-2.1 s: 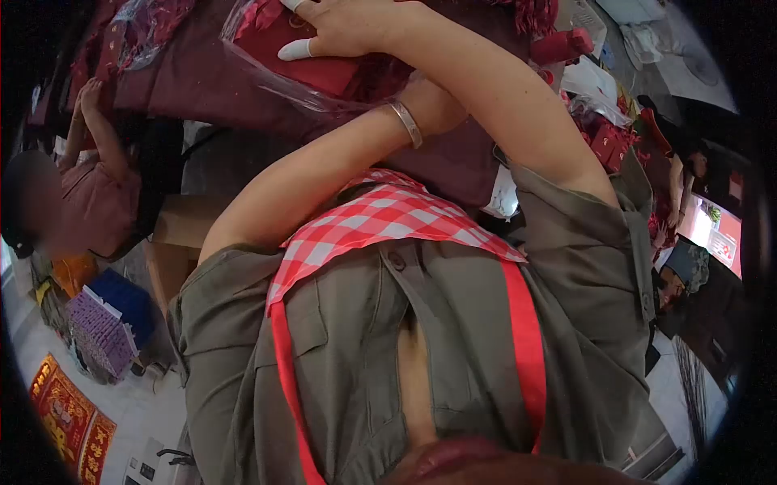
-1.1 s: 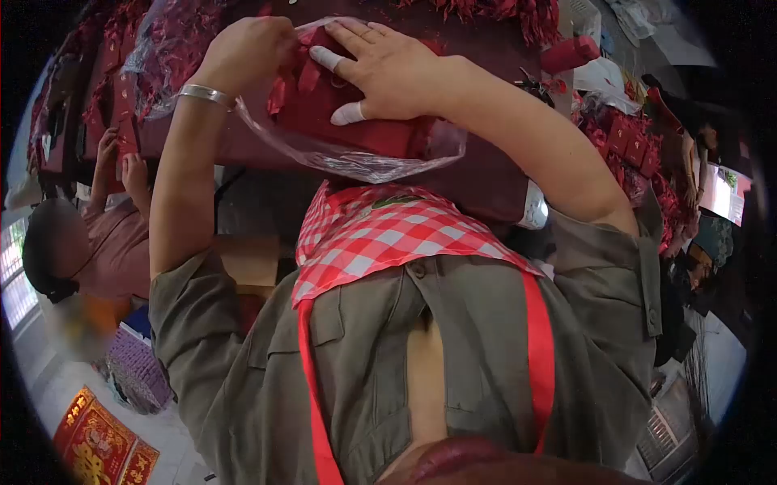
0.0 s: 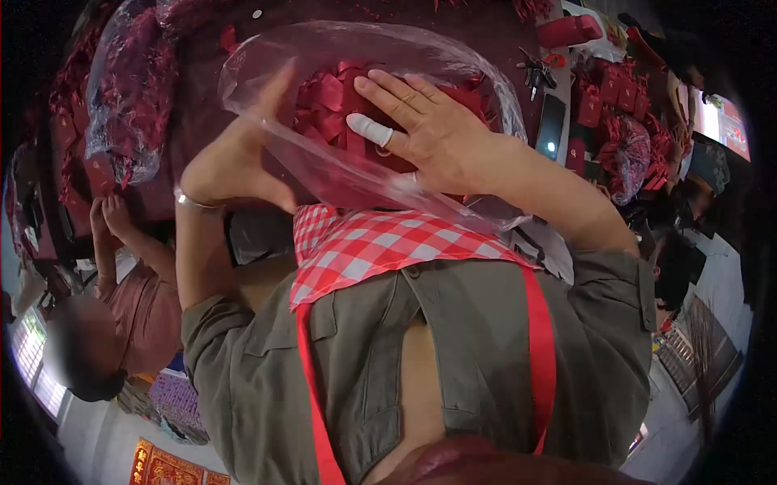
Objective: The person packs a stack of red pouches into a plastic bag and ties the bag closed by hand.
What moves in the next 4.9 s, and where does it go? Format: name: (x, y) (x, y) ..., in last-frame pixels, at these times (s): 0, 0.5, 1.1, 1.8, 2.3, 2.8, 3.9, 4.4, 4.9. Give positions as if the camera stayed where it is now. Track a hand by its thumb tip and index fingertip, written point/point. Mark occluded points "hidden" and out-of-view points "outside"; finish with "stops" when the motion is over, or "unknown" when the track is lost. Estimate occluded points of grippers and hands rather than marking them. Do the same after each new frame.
stack of red pouches: (382, 136) (392, 142) (365, 130) (373, 123) (391, 132) (418, 131) (422, 141) stops
clear plastic bag: (374, 127) (400, 137) (312, 118) (379, 125) (406, 130) (426, 127) (446, 138) (468, 140) (436, 135)
left hand: (295, 203)/(290, 65) (338, 162)/(348, 156) (375, 186)/(367, 155) (362, 157)/(350, 88) (407, 145)/(404, 111) (390, 133)/(385, 111) (377, 140)/(383, 117) (390, 126)/(396, 108) (384, 132)/(391, 110)
right hand: (408, 162)/(351, 119) (404, 181)/(364, 127) (408, 153)/(373, 120) (387, 152)/(359, 107) (390, 167)/(359, 113) (428, 156)/(407, 136) (682, 181)/(683, 167) (525, 70)/(527, 53) (506, 188)/(533, 106)

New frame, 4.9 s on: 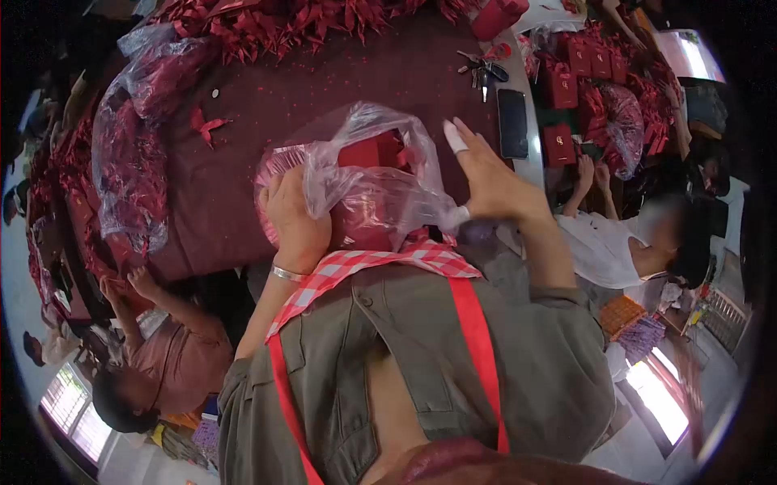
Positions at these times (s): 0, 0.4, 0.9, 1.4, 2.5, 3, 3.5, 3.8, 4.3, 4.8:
stack of red pouches: (350, 188) (347, 188) (349, 188) (345, 194) (342, 167) (345, 167) (340, 184) (342, 186) (343, 200) (327, 212)
clear plastic bag: (358, 179) (356, 173) (371, 169) (339, 183) (342, 160) (345, 159) (336, 181) (343, 182) (335, 195) (328, 205)
left hand: (314, 190)/(312, 171) (315, 187)/(312, 167) (318, 188)/(316, 169) (323, 191)/(319, 175) (337, 198)/(336, 177) (341, 196)/(344, 176) (334, 210)/(319, 179) (351, 241)/(351, 215) (320, 203)/(331, 184) (367, 215)/(366, 196)
right hand: (448, 209)/(454, 116) (410, 190)/(416, 112) (447, 208)/(468, 100) (351, 199)/(346, 165) (352, 205)/(339, 184) (351, 207)/(338, 189) (329, 241)/(326, 222) (317, 254)/(323, 233) (373, 257)/(335, 131) (345, 236)/(306, 184)

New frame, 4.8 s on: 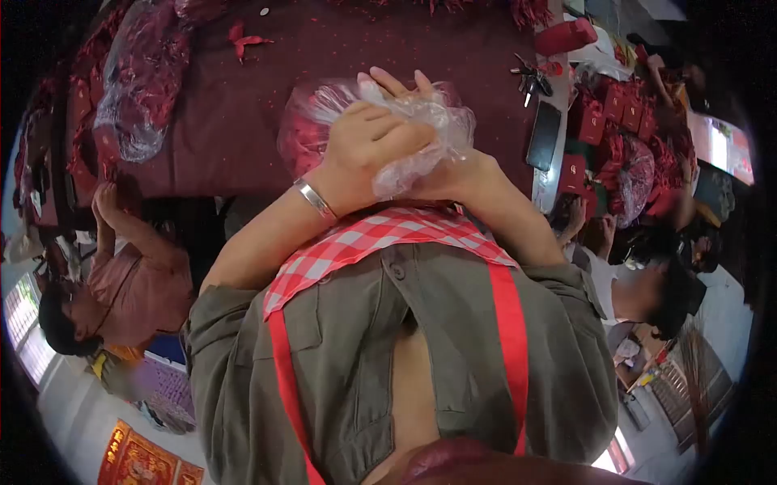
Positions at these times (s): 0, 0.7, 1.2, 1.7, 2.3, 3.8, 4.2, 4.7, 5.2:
stack of red pouches: (370, 143) (330, 138) (301, 123) (360, 125) (384, 89) (428, 114) (435, 123) (419, 132) (372, 101)
clear plastic bag: (374, 136) (338, 132) (313, 124) (358, 139) (389, 100) (417, 119) (435, 123) (413, 127) (365, 97)
left hand: (417, 157)/(426, 135) (454, 209)/(450, 195) (394, 167)/(401, 100) (294, 95)/(338, 98) (355, 97)/(368, 69) (368, 162)/(412, 100) (392, 141)/(414, 106) (387, 91)/(402, 79) (345, 37)/(350, 35)
right hand: (375, 178)/(354, 109) (411, 70)/(352, 82) (411, 94)/(371, 82) (307, 152)/(298, 125) (365, 147)/(356, 133) (335, 137)/(334, 119) (327, 140)/(324, 115) (499, 112)/(509, 89) (411, 101)/(408, 86)

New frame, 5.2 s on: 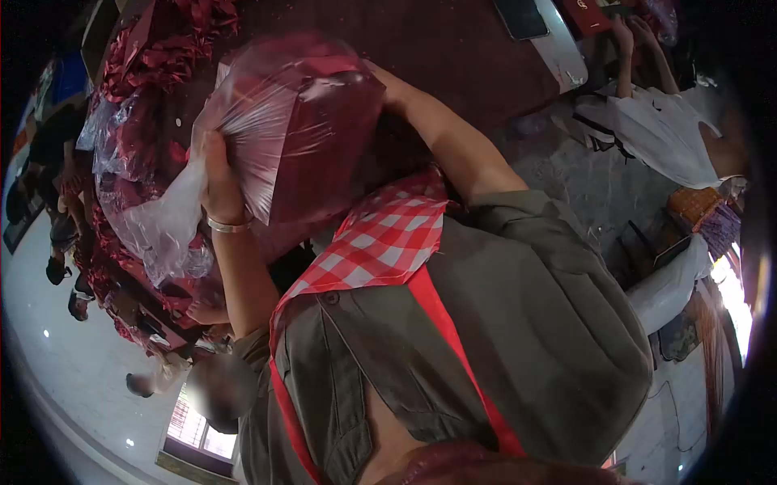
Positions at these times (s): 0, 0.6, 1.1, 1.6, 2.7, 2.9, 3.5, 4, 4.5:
stack of red pouches: (297, 127) (245, 122) (222, 128) (251, 119) (247, 121) (240, 135) (255, 120) (287, 97) (277, 107)
clear plastic bag: (289, 131) (236, 128) (220, 132) (251, 119) (246, 127) (240, 141) (254, 125) (285, 101) (277, 107)
left hand: (207, 133)/(215, 117) (143, 164)/(147, 155) unknown
right hand: (340, 82)/(328, 68) (409, 82)/(406, 69) (268, 52)/(263, 34) (317, 99)/(304, 48) (186, 165)/(155, 137) (214, 168)/(185, 141) (216, 127)/(199, 83) (231, 67)/(232, 35) (311, 32)/(303, 25)

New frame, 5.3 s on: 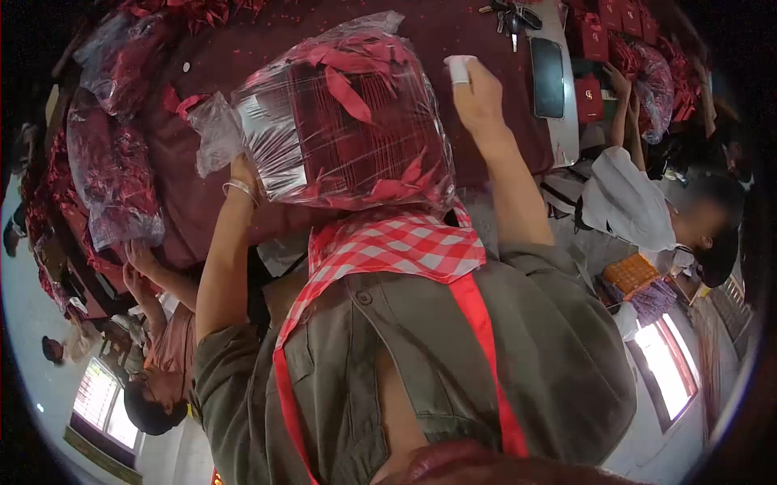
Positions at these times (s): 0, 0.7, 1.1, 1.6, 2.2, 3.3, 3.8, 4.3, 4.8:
stack of red pouches: (346, 124) (351, 126) (341, 105) (328, 95) (345, 96) (346, 84) (335, 95) (339, 85) (328, 93)
clear plastic bag: (340, 124) (346, 126) (340, 108) (325, 100) (343, 101) (342, 86) (332, 97) (336, 89) (326, 97)
left hand: (245, 147)/(255, 142) (268, 150)/(273, 136) (304, 181)/(295, 165) (310, 186)/(307, 182) (335, 167)/(335, 165) (304, 160)/(302, 151) stops
right hand: (451, 68)/(450, 65) (471, 135)/(461, 97) (520, 118)/(518, 91) (470, 89)/(484, 72) (273, 112)/(282, 53) (222, 16)/outside outside outside (231, 170)/(228, 148)

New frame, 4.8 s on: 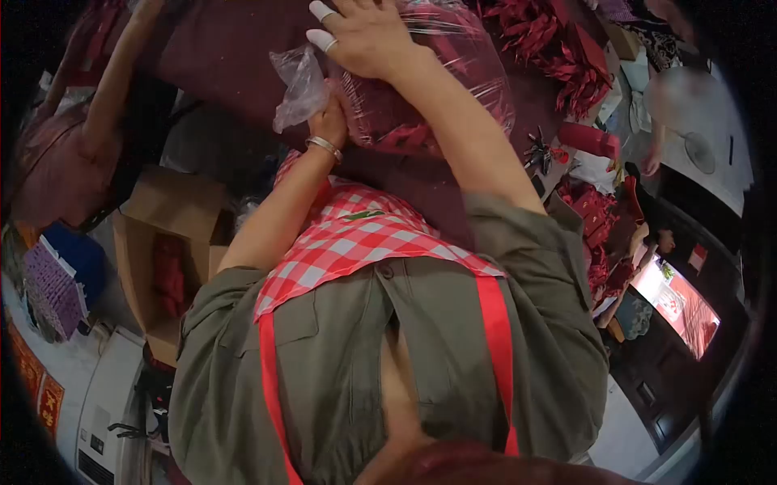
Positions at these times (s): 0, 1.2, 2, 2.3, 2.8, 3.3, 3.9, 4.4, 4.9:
stack of red pouches: (422, 79) (414, 84) (394, 85) (397, 93) (375, 84) (401, 70) (410, 49) (445, 76) (447, 79)
clear plastic bag: (418, 79) (414, 84) (385, 81) (389, 87) (369, 79) (397, 68) (405, 46) (440, 73) (443, 77)
left hand: (329, 92)/(330, 84) (332, 37)/(344, 31) (347, 45)/(357, 38) (355, 44)/(366, 36) (349, 41)/(364, 27) (355, 29)/(373, 23) (363, 14)/(381, 4) (374, 21)/(389, 14) (366, 11)/(388, 9)
right hand: (325, 32)/(334, 20) (495, 117)/(485, 112) (305, 35)/outside (295, 53)/(308, 1) (371, 49)/outside (419, 55)/(450, 6) (336, 42)/outside outside (552, 129)/(543, 111)

